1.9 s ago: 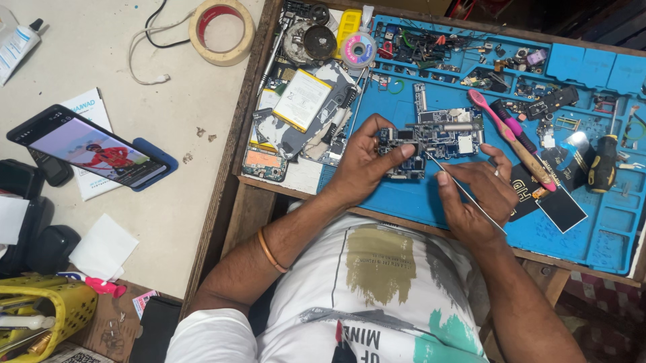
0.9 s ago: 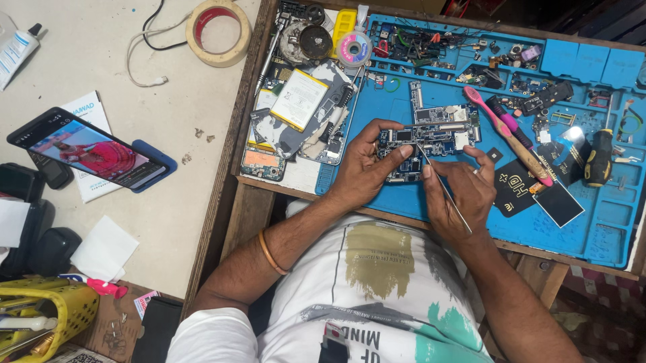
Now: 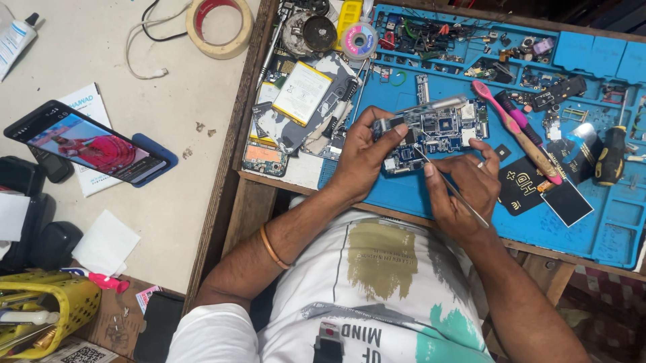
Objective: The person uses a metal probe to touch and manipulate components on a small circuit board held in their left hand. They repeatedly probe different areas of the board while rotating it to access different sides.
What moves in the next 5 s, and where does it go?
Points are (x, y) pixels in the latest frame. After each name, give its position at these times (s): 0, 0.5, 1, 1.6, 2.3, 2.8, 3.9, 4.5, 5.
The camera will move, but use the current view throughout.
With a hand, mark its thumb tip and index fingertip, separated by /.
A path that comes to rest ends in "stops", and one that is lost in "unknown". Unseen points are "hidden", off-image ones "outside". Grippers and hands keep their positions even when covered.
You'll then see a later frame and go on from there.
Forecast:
small blue circuit board with black chips: (406, 139) (407, 145) (406, 142) (404, 141) (404, 139) (406, 142) (408, 142) (417, 148) (430, 145)
metal tweezers (probe): (451, 187) (464, 178) (443, 190) (446, 194) (462, 182) (454, 183) (499, 180) (508, 175) (532, 171)
left hand: (405, 128)/(401, 122) (406, 135)/(400, 126) (408, 134)/(402, 126) (407, 131)/(399, 123) (402, 128)/(395, 120) (407, 133)/(402, 122) (408, 133)/(404, 120) (419, 148)/(417, 128) (401, 124)/(415, 127)
right hand: (428, 165)/(432, 168) (440, 154)/(442, 161) (419, 167)/(425, 171) (420, 170)/(425, 174) (435, 157)/(441, 162) (429, 163)/(435, 162) (475, 152)/(467, 155) (487, 141)/(479, 126) (509, 134)/(500, 137)

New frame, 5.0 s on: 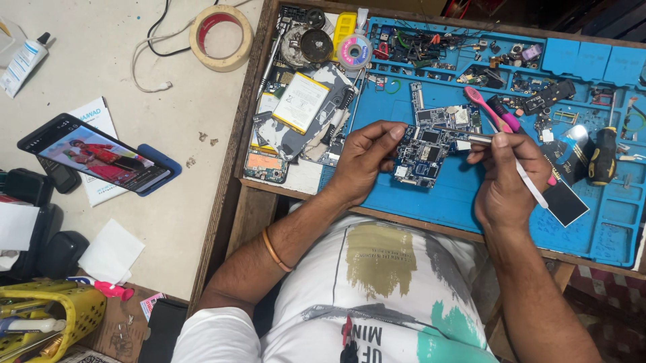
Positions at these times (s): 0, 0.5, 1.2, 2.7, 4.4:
small blue circuit board with black chips: (425, 151) (426, 157) (413, 154) (396, 152) (398, 167)
metal tweezers (probe): (524, 172) (517, 173) (496, 184) (471, 195) hidden
left hand: (397, 132)/(411, 135) (404, 138)/(411, 134) (402, 133)/(398, 129) (385, 129)/(386, 124) (397, 148)/(394, 142)
right hand: (500, 138)/(491, 141) (494, 142)/(483, 146) (471, 156)/(472, 154) (439, 170)/(449, 162) (624, 164)/(637, 147)

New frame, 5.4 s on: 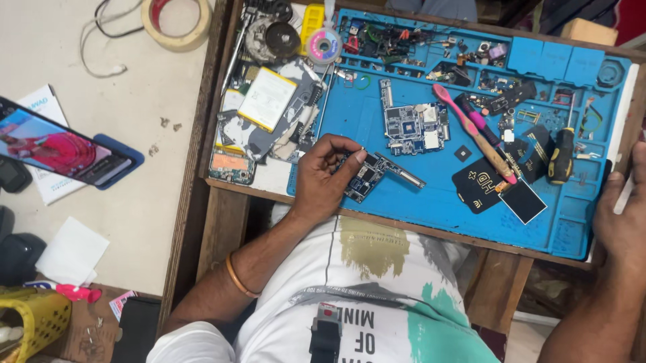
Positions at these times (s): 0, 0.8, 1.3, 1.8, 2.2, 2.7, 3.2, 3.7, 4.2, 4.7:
small blue circuit board with black chips: (367, 174) (367, 185) (366, 169) (372, 165) (370, 168) (368, 168) (384, 162) (374, 154) (370, 164) (372, 168)
metal tweezers (probe): hidden hidden hidden (570, 178) (423, 178) (425, 188) (443, 172) (452, 166) (417, 190) (425, 187)
left hand: (360, 158)/(358, 152) (367, 166)/(363, 161) (358, 158)/(354, 143) (363, 157)/(356, 144) (361, 161)/(358, 138) (359, 160)/(358, 150) (379, 195)/(367, 128) (376, 191)/(352, 122) (361, 165)/(349, 136) (367, 169)/(368, 145)
right hand: (616, 174)/(638, 149) (603, 158)/(614, 142) (595, 165)/(600, 151) (517, 146)/(517, 129) (401, 167)/(407, 146) (399, 167)/(408, 160) (417, 156)/(427, 145) (426, 160)/(434, 135) (402, 177)/(407, 166) (399, 172)/(403, 166)

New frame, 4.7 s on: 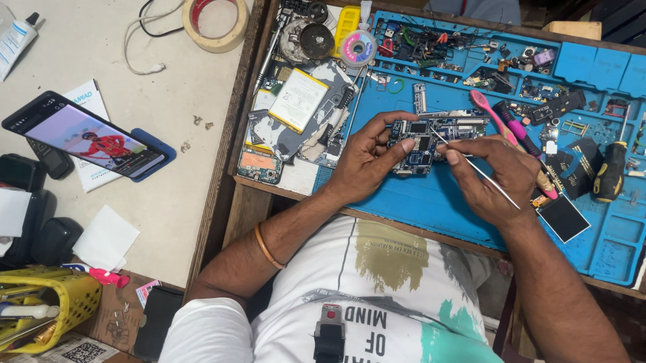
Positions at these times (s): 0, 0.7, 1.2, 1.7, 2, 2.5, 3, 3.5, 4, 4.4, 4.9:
small blue circuit board with black chips: (416, 144) (415, 145) (416, 146) (418, 145) (417, 141) (415, 151) (415, 151) (405, 148) (406, 148) (402, 129) (406, 129)
metal tweezers (probe): (475, 168) (467, 173) (452, 178) (447, 180) (453, 178) (481, 168) (477, 169) (476, 177) (474, 178) (471, 172) (463, 173)
left hand: (410, 145)/(414, 119) (409, 143)/(413, 118) (414, 150)/(419, 121) (415, 154)/(419, 120) (410, 148)/(415, 122) (408, 145)/(409, 134) (411, 146)/(409, 135) (416, 153)/(418, 138) (415, 154)/(419, 139) (388, 120)/(394, 106) (386, 120)/(396, 101)
right hand: (447, 151)/(453, 143) (442, 155)/(446, 148) (431, 162)/(435, 153) (427, 161)/(430, 157) (430, 163)/(433, 154) (453, 158)/(456, 149) (452, 155)/(457, 145) (449, 163)/(453, 155) (451, 162)/(454, 155) (449, 156)/(451, 149) (443, 159)/(446, 155)

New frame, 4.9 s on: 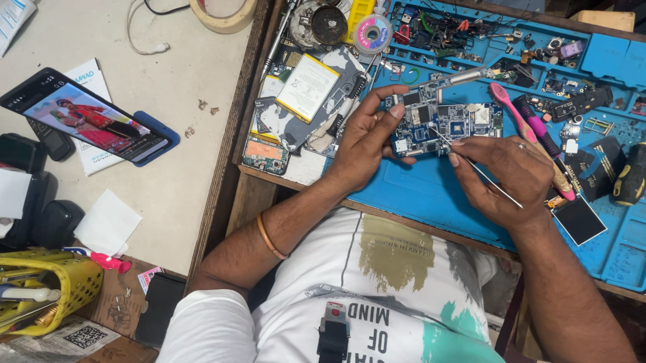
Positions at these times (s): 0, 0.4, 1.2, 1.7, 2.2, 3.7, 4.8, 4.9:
small blue circuit board with black chips: (418, 119) (424, 122) (420, 123) (420, 123) (420, 127) (420, 138) (423, 145) (423, 145)
metal tweezers (probe): (476, 167) (469, 171) (478, 171) (475, 170) (472, 167) (495, 165) (489, 170) (492, 170)
left hand: (398, 109)/(408, 89) (410, 121)/(417, 93) (416, 130)/(412, 98) (415, 129)/(411, 97) (416, 133)/(413, 103) (425, 151)/(427, 121) (428, 159)/(433, 128) (427, 159)/(432, 129)

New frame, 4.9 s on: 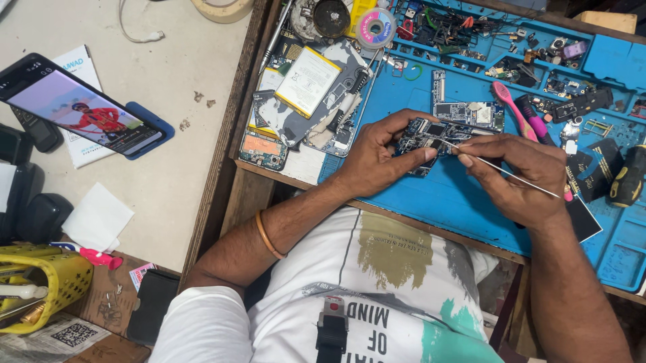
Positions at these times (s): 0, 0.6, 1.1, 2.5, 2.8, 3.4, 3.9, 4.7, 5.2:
small blue circuit board with black chips: (428, 141) (439, 123) (442, 122) (429, 118) (428, 120) (428, 119) (429, 118) (433, 121) (427, 110)
metal tweezers (probe): (498, 168) (483, 170) (465, 178) (467, 184) (462, 186) (473, 179) (491, 166) (496, 179) (538, 170)
left hand: (431, 155)/(437, 125) (417, 120)/(434, 99) (422, 127)/(435, 98) (412, 114)/(421, 92) (414, 116)/(420, 93) (413, 114)/(420, 92) (412, 114)/(416, 100) (415, 117)/(416, 100) (419, 103)/(419, 84)
right hand: (462, 157)/(466, 148) (456, 146)/(461, 138) (447, 149)/(450, 140) (442, 157)/(442, 147) (443, 157)/(439, 152) (452, 153)/(453, 148) (462, 141)/(469, 135) (466, 141)/(474, 153) (511, 134)/(503, 132)

